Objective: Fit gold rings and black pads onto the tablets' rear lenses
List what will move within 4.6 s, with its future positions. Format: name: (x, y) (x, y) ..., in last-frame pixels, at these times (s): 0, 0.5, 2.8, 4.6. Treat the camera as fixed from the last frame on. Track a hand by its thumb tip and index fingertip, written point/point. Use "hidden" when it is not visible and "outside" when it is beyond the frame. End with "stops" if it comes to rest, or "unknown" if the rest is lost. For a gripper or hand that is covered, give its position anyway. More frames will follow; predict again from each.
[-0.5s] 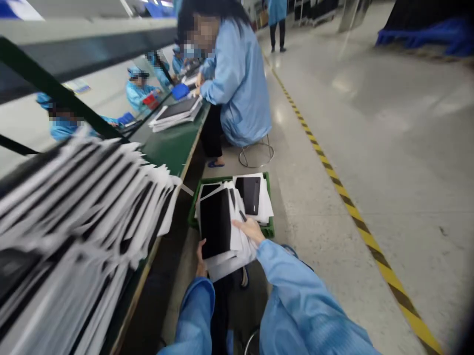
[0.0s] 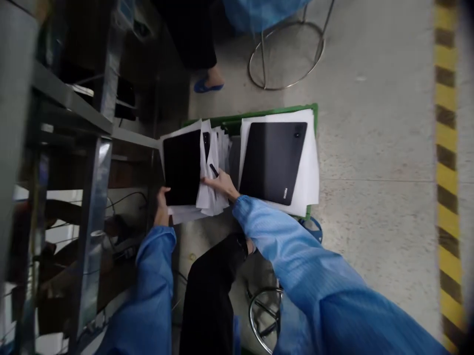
black tweezers: (216, 173) (210, 160) hidden hidden
stack of tablets with white foam sheets: (190, 170) (194, 149) hidden hidden
right hand: (202, 178)/(211, 171) (200, 161)/(213, 161) unknown

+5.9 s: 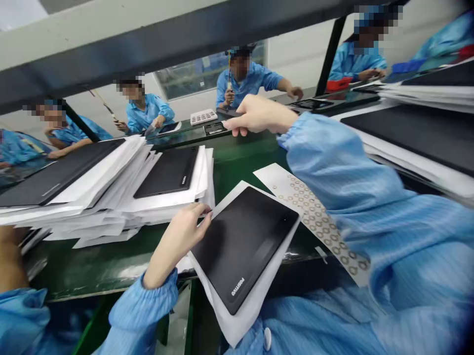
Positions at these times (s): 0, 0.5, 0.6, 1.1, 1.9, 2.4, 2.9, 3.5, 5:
black tweezers: (231, 113) (347, 211) (341, 215) (340, 211) (338, 212) (338, 212) (337, 205) (300, 177) (303, 193)
white sheet of gold rings: (311, 215) (321, 218) (318, 218) (316, 216) (320, 219) (320, 219) (318, 214) (305, 209) (291, 189)
left hand: (212, 217)/(214, 218) (264, 193)/(267, 192) (275, 196)/(275, 199) (274, 188)/(276, 187) (305, 121)/(301, 120) (287, 137)/(282, 139) (280, 186)/(282, 179) (278, 192)/(278, 184) (272, 225)/(283, 225)
right hand: (227, 127)/(234, 128) (335, 213)/(328, 213) (332, 218)/(324, 210) (329, 212)/(325, 205) (331, 211)/(325, 208) (331, 211)/(327, 211) (325, 207)/(327, 212) (286, 177)/(291, 182) (291, 194)/(295, 202)

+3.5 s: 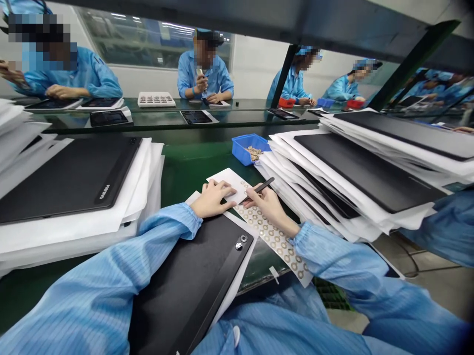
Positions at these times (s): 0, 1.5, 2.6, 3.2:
black tweezers: (258, 189) (261, 208) (267, 211) (267, 213)
white sheet of gold rings: (261, 223) (250, 204) stops
left hand: (236, 203)/(237, 193) (229, 246)/(240, 244) (228, 248)/(246, 239) (230, 244)/(244, 238)
right hand: (246, 189)/(249, 193) (250, 210)/(253, 217) (255, 215)/(255, 218) (254, 220)/(254, 225)

